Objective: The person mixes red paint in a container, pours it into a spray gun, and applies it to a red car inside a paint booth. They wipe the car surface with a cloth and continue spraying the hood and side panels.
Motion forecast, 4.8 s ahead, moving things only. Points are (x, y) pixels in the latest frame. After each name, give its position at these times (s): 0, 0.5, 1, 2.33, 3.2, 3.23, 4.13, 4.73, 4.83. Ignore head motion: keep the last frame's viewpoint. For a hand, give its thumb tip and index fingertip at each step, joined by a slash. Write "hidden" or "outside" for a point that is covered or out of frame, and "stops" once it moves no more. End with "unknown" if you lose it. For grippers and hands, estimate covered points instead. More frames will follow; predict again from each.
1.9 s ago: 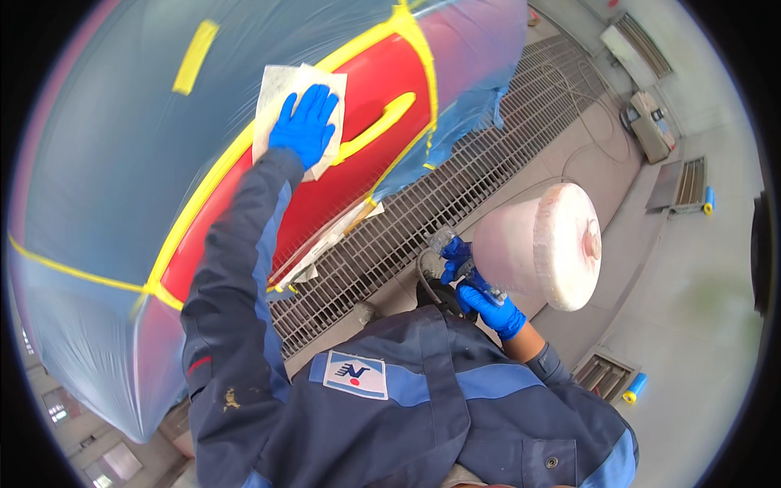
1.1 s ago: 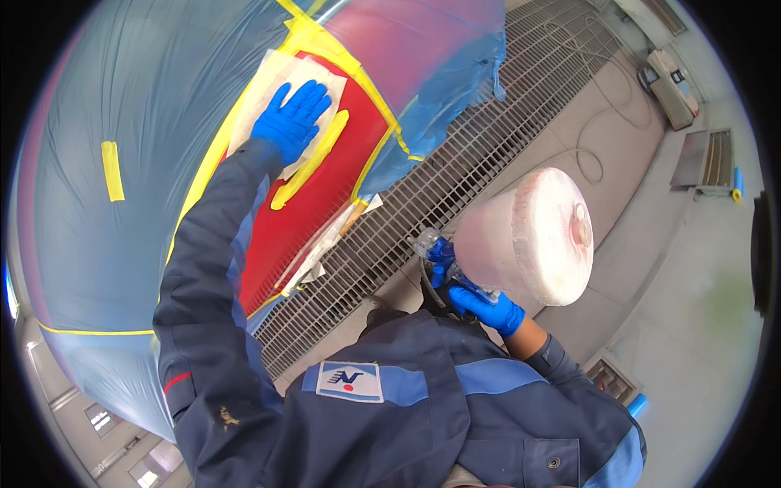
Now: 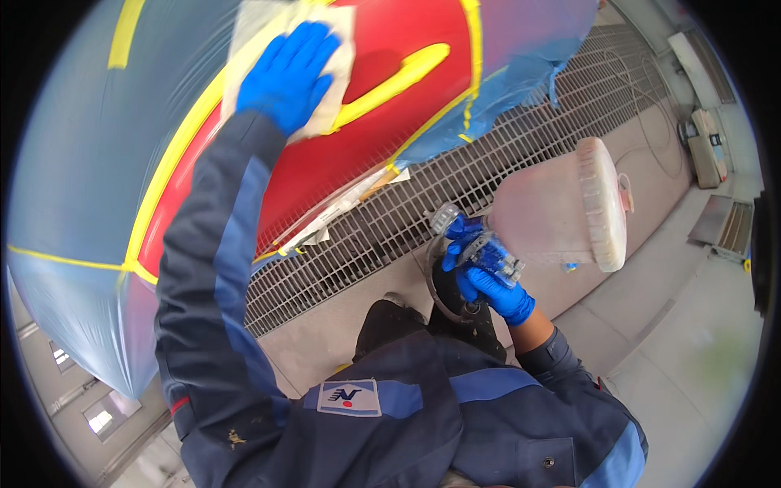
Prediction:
white wiping cloth: (290, 66) (271, 200) (381, 90) (184, 209) (364, 104) (375, 94) (208, 262) (360, 95) (395, 77)
blue spray gun with paint cup: (481, 237) (445, 204) (485, 233) (411, 240) (460, 242) stops
left hand: (323, 76)/(331, 39) (305, 193)/(297, 178) (414, 67)/(390, 41) (178, 194)/(144, 197) (390, 114)/(391, 92) (402, 104)/(406, 81) (203, 251)/(184, 262) (404, 90)/(386, 68) (436, 86)/(431, 64)
right hand: (470, 276)/(457, 248) (436, 239)/(421, 209) (464, 257)/(455, 227) (405, 266)/(393, 239) (442, 265)/(441, 235) stops

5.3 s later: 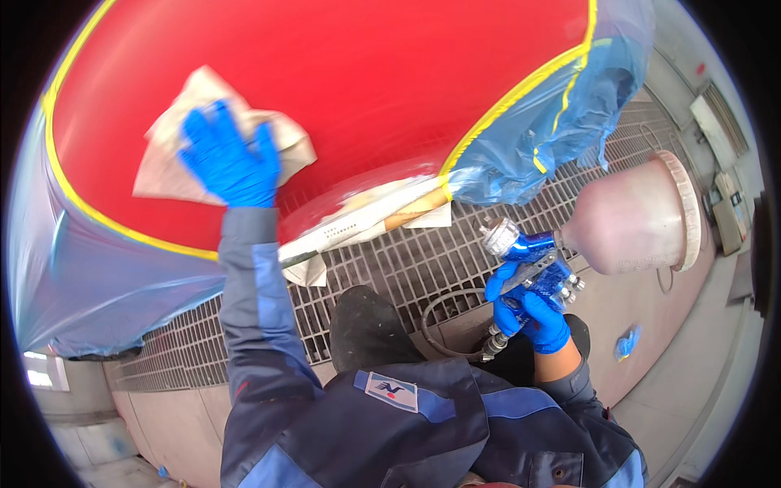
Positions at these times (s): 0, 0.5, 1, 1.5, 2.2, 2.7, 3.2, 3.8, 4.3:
white wiping cloth: (217, 144) (294, 159) (375, 148) (311, 178) (266, 230) (258, 236) (262, 221) (231, 208) (266, 237)
blue spray gun with paint cup: (542, 246) (549, 255) (521, 249) (525, 247) (513, 247) (523, 256) (500, 260) (490, 261) (486, 268)
left hand: (266, 124)/(218, 103) (329, 138)/(297, 128) (401, 149)/(387, 140) (360, 169)/(346, 161) (254, 206)/(239, 220) (250, 224)/(233, 230) (275, 224)/(270, 213) (250, 201)/(225, 211) (255, 203)/(236, 215)
right hand: (530, 301)/(502, 267) (531, 301)/(511, 267) (509, 301)/(485, 267) (509, 299)/(486, 273) (505, 301)/(477, 271) (513, 306)/(484, 289) (492, 311)/(467, 290) (480, 314)/(460, 305) (476, 321)/(453, 292)

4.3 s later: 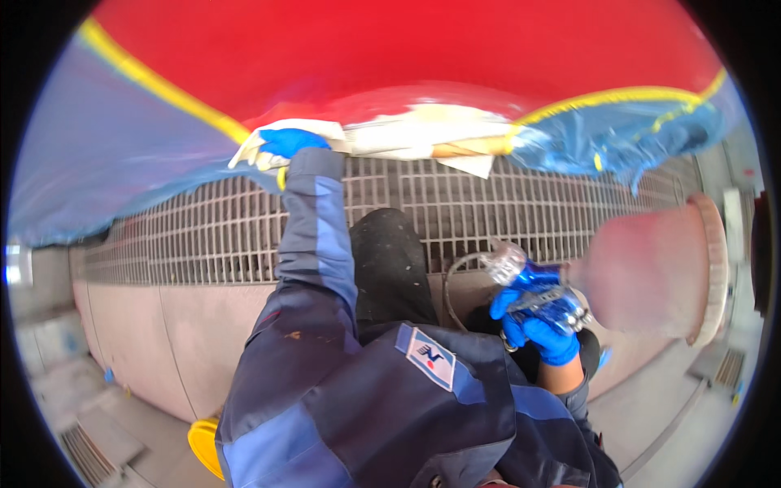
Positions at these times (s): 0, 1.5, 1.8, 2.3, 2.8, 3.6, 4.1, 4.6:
white wiping cloth: (284, 138) (560, 70) (472, 106) (649, 28) (460, 206) (576, 329) (437, 256) (387, 252)
blue spray gun with paint cup: (549, 278) (612, 285) (613, 294) (649, 268) (730, 260) (746, 239) hidden hidden
left hand: (281, 95)/(253, 106) (552, 97)/(586, 96) (521, 115)/(521, 108) (651, 67)/(677, 64) (472, 191)/(495, 174) (644, 311)/(635, 316) (464, 215)/(481, 220) (404, 211)/(415, 215)
right hand: (522, 331)/(503, 284) (584, 331)/(587, 273) (584, 339)/(588, 280) (623, 303)/(625, 254) (702, 264)/(695, 248) (732, 257)/(722, 232) (746, 197)/(731, 174) (750, 211)/(736, 190)

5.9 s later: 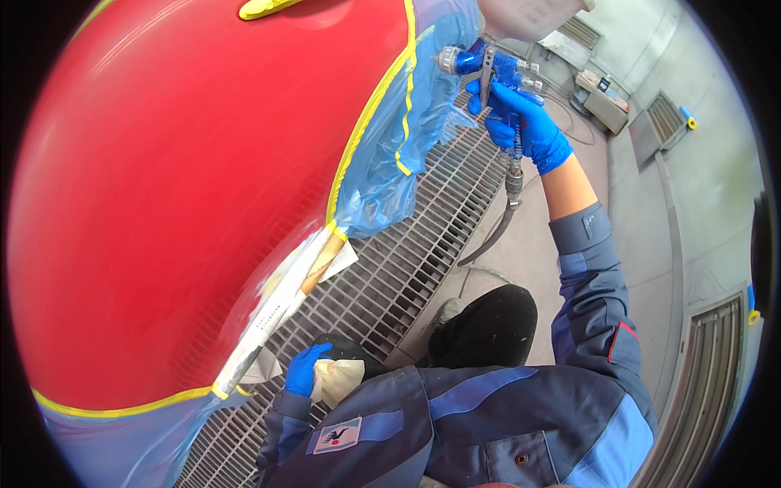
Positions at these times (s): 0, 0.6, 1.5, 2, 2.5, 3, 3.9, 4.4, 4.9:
blue spray gun with paint cup: (487, 61) (517, 64) (529, 77) (501, 80) (492, 87) (522, 77) (506, 72) (520, 74) (515, 83)
right hand: (501, 86)/(474, 87) (517, 84)/(497, 83) (520, 97)/(506, 94) (505, 104)/(481, 101) (495, 112)/(470, 108) (512, 98)/(493, 94) (504, 95)/(485, 93) (515, 98)/(497, 93) (515, 107)/(495, 102)

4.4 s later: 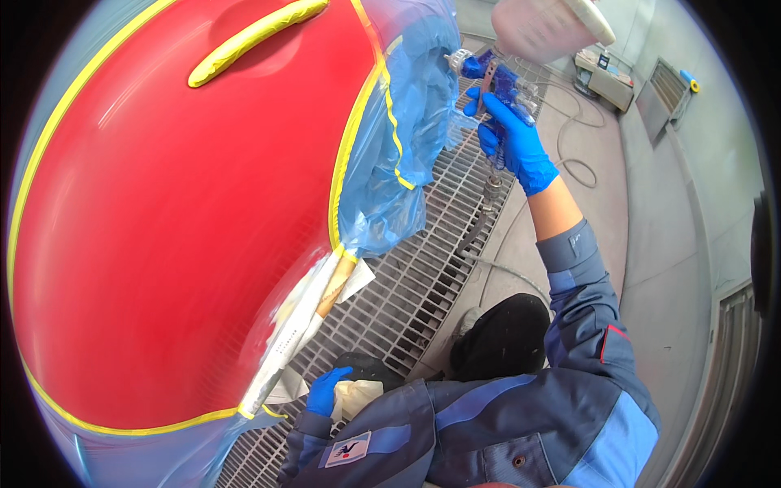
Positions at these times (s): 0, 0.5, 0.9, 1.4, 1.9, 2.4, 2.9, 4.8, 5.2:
white wiping cloth: (356, 398) (359, 393) (379, 385) (376, 388) (376, 406) (377, 405) (378, 404) (382, 392) (381, 393)
blue spray gun with paint cup: (491, 70) (487, 80) (475, 68) (473, 70) (491, 96) (491, 95) (484, 93) (467, 77) (494, 42)
left hand: (340, 378)/(350, 371) (342, 374)/(351, 369) (361, 371)/(368, 365) (359, 374)/(366, 366) (376, 400)/(369, 393) (372, 399)/(369, 398) (366, 394)/(365, 397) (369, 386)/(367, 383) (370, 386)/(366, 384)
right hand: (489, 97)/(471, 95) (489, 107)/(469, 105) (481, 97)/(464, 96) (479, 102)/(458, 97) (492, 124)/(467, 116) (494, 120)/(467, 117) (486, 118)/(460, 116) (484, 105)/(463, 89) (501, 68)/(485, 69)

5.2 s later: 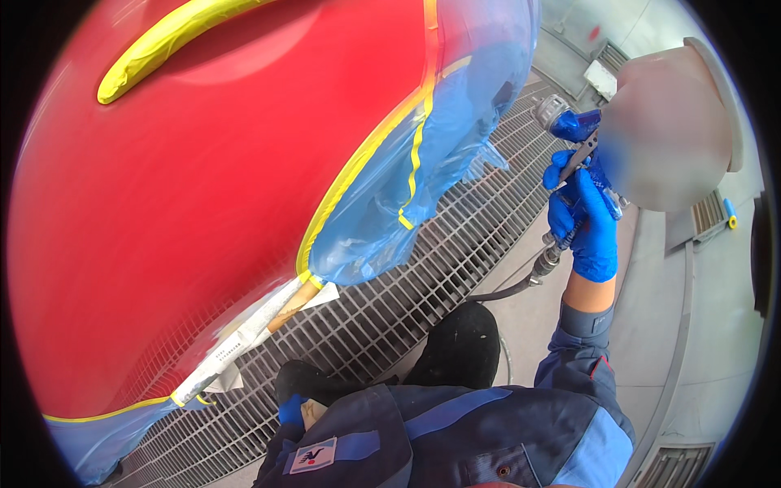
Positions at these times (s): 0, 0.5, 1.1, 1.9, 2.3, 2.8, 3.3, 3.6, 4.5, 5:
blue spray gun with paint cup: (588, 129) (580, 132) (562, 139) (583, 133) (592, 134) (584, 144) (562, 151) (515, 161) (554, 171) (570, 208)
right hand: (581, 171)/(558, 156) (571, 178)/(548, 161) (558, 189)/(536, 169) (586, 170)/(559, 155) (587, 176)/(560, 160) (577, 187)/(549, 169) (556, 204)/(531, 181) (529, 212)/(503, 188) (561, 223)/(527, 191) (554, 248)/(534, 207)

